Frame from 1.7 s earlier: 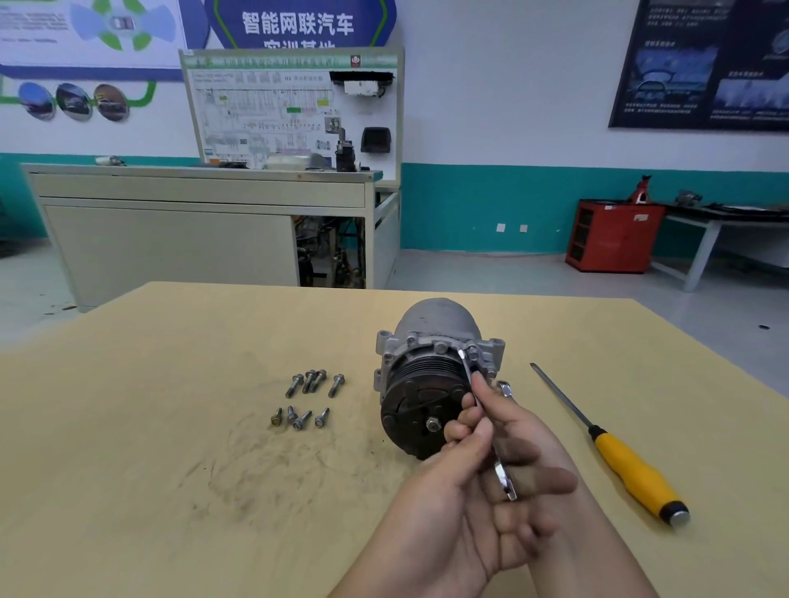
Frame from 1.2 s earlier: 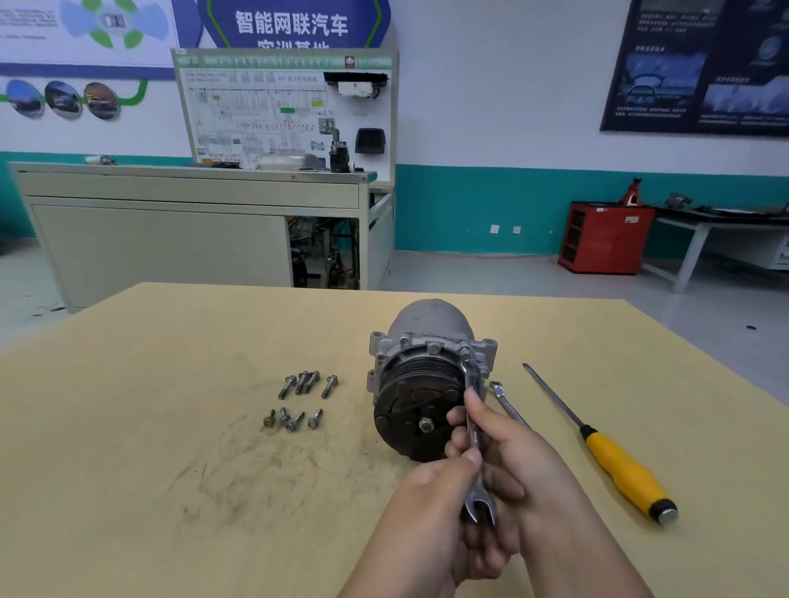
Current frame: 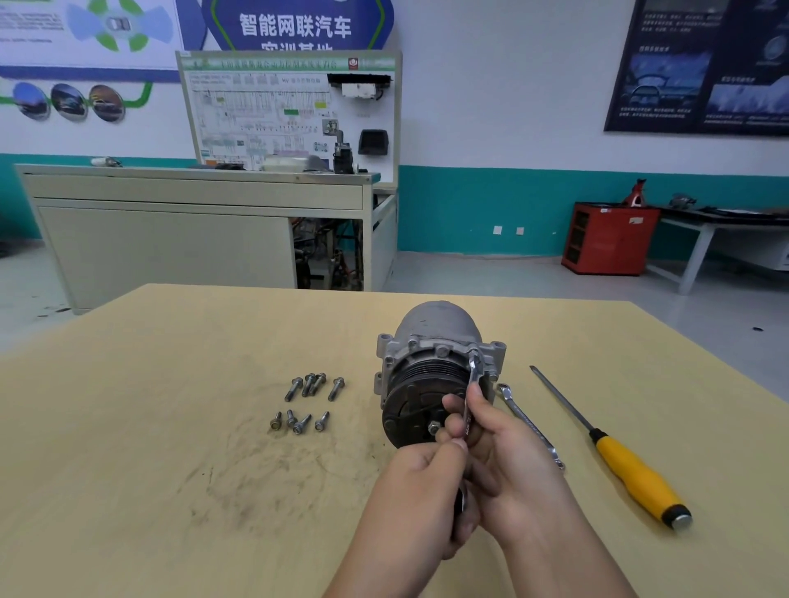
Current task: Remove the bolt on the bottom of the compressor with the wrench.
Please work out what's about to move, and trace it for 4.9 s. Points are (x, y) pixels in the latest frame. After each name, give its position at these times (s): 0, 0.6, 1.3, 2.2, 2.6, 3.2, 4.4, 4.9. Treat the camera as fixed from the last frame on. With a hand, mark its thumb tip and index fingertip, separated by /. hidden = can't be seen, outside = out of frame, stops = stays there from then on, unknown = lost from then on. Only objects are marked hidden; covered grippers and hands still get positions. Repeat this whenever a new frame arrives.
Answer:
left hand: (462, 437)/(499, 508) (464, 430)/(472, 483) (461, 433)/(481, 499) unknown
right hand: (462, 378)/(437, 403) (456, 367)/(437, 393) (460, 397)/(435, 407) unknown

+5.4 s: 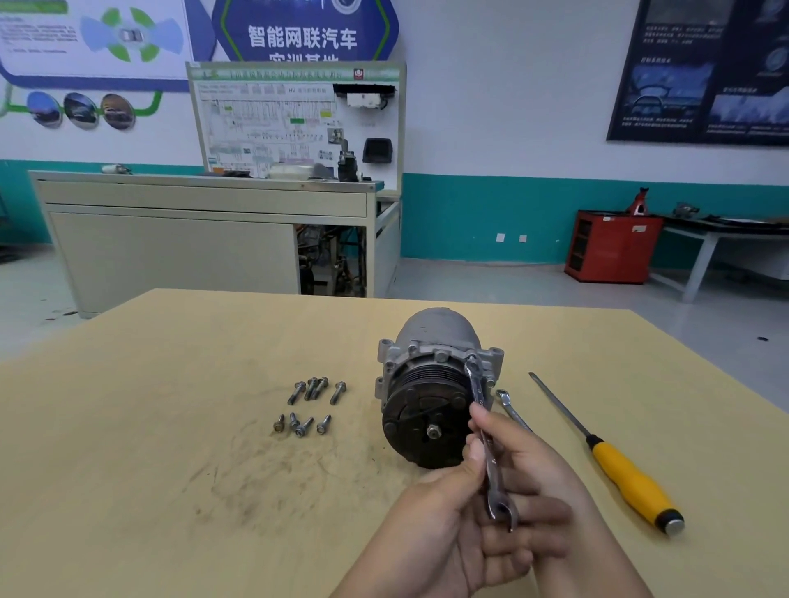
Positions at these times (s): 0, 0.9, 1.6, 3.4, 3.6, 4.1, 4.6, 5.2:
silver combination wrench: hidden hidden hidden hidden (540, 438) (545, 448) (535, 452) (522, 457)
short silver bolt: hidden hidden hidden (465, 366) (460, 365) (450, 360) (425, 370) (310, 416)

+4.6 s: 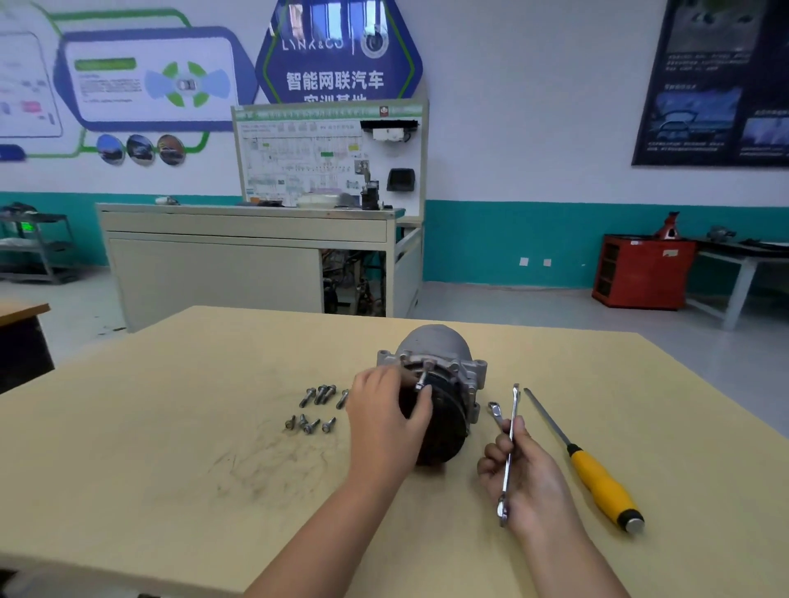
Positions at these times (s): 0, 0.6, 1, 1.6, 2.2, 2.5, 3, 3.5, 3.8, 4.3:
silver combination wrench: (509, 453) (499, 458) (501, 459) (494, 462) (483, 461) (482, 459) (478, 450) (493, 446) (485, 443) (463, 442)
short silver bolt: (422, 381) (319, 420) (314, 426) (305, 424) (310, 429) stops
left hand: (424, 385)/(415, 388) (320, 418)/(312, 416) (316, 422)/(309, 419) (312, 420)/(307, 412) (496, 475)/(494, 517) (492, 474)/(498, 512) (490, 474)/(508, 485) (500, 463)/(513, 473) (482, 455)/(505, 467) (468, 443)/(478, 479)
right hand: (509, 415)/(497, 423) (498, 422)/(488, 429) (500, 423)/(489, 429) (487, 423)/(474, 433) (473, 419)/(459, 434) (475, 414)/(459, 430) (477, 418)/(454, 430) (484, 416)/(470, 432) (481, 408)/(462, 431) (452, 408)/(444, 434)

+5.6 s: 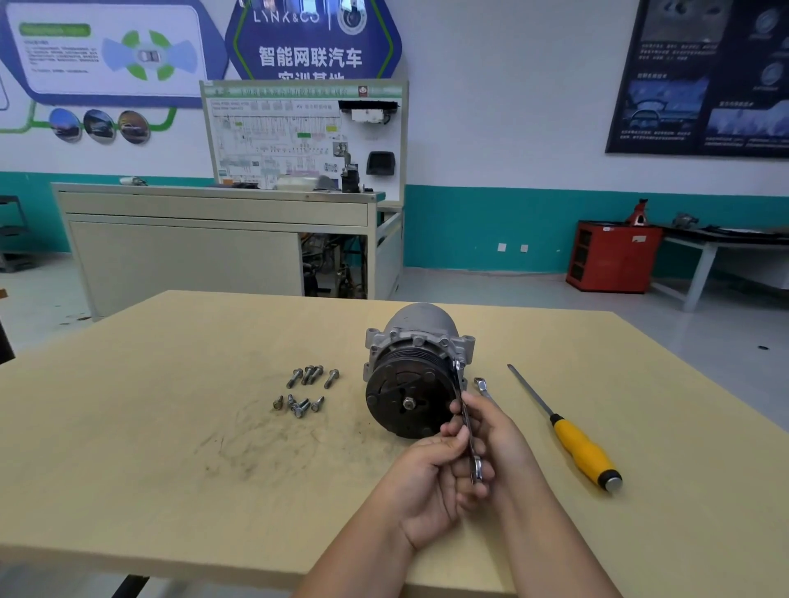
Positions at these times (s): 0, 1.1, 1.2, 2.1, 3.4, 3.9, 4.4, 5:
silver combination wrench: (467, 422) (480, 422) (482, 421) (487, 412) (474, 426) (469, 431) (472, 422) (486, 415)
left hand: (469, 433)/(481, 455) (495, 441)/(512, 468) (499, 439)/(516, 466) (497, 424)/(520, 446) (489, 432)/(496, 445) (489, 427)/(503, 457) (480, 423)/(494, 448) (490, 435)/(496, 427)
right hand: (456, 392)/(447, 412) (467, 394)/(441, 403) (469, 391)/(441, 403) (475, 392)/(455, 396) (461, 391)/(456, 412) (455, 401)/(454, 419) (467, 394)/(453, 403) (474, 377)/(463, 402)

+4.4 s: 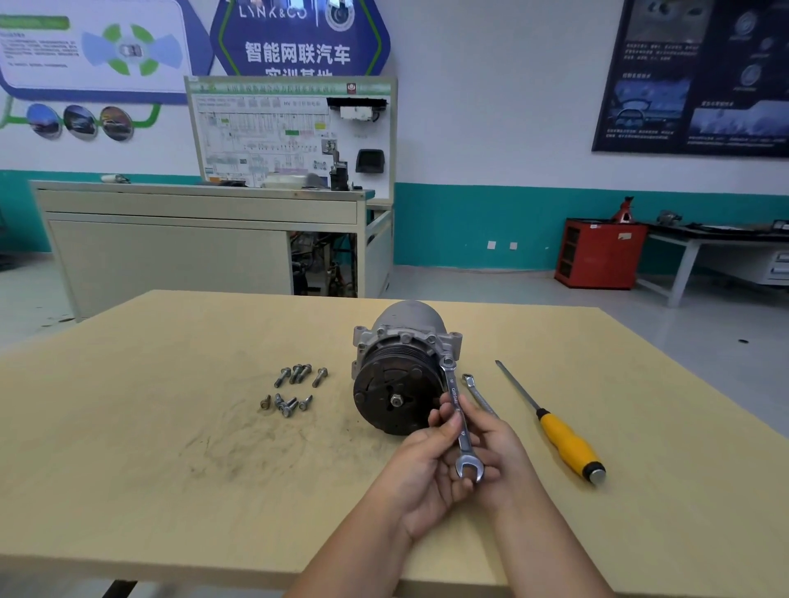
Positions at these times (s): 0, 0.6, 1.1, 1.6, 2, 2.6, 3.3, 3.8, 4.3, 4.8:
silver combination wrench: (459, 418) (472, 411) (442, 410) (453, 418) (471, 425) stops
left hand: (466, 419)/(480, 444) (476, 431)/(483, 422) (454, 399)/(458, 436) (456, 420)/(471, 452) (486, 436)/(499, 470) (473, 434)/(495, 473) (473, 440)/(485, 470) (466, 441)/(485, 473) (462, 432)/(481, 470) (477, 435)/(484, 479)
right hand: (454, 390)/(440, 399) (460, 373)/(450, 398) (427, 379)/(443, 422) (448, 387)/(438, 413) (459, 393)/(448, 411) (451, 395)/(434, 411) (456, 393)/(443, 407) (454, 395)/(439, 412) (453, 395)/(435, 413) (450, 390)/(443, 406)

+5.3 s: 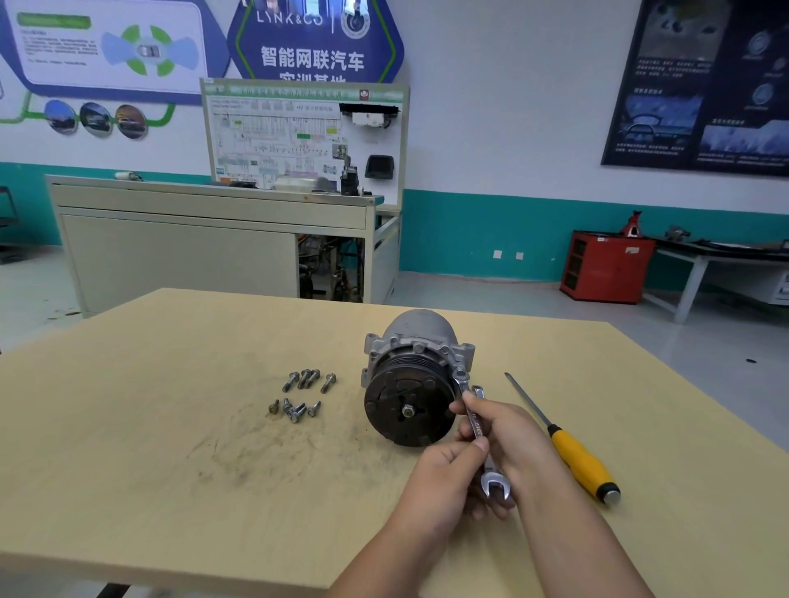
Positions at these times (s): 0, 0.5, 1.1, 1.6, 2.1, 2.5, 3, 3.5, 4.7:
silver combination wrench: (478, 436) (490, 427) (465, 414) (473, 437) (480, 444) (478, 446) (477, 438) (487, 422) (474, 434)
left hand: (484, 438)/(503, 487) (501, 433)/(518, 459) (479, 403)/(483, 439) (478, 442)/(492, 468) (484, 451)/(507, 486) (477, 453)/(510, 483) (487, 445)/(497, 460) (508, 431)/(513, 437) (476, 430)/(502, 458)
right hand: (459, 394)/(446, 413) (472, 394)/(455, 403) (449, 385)/(456, 408) (464, 402)/(452, 422) (467, 409)/(455, 430) (461, 408)/(453, 432) (460, 400)/(452, 422) (464, 394)/(456, 413) (457, 401)/(454, 420)

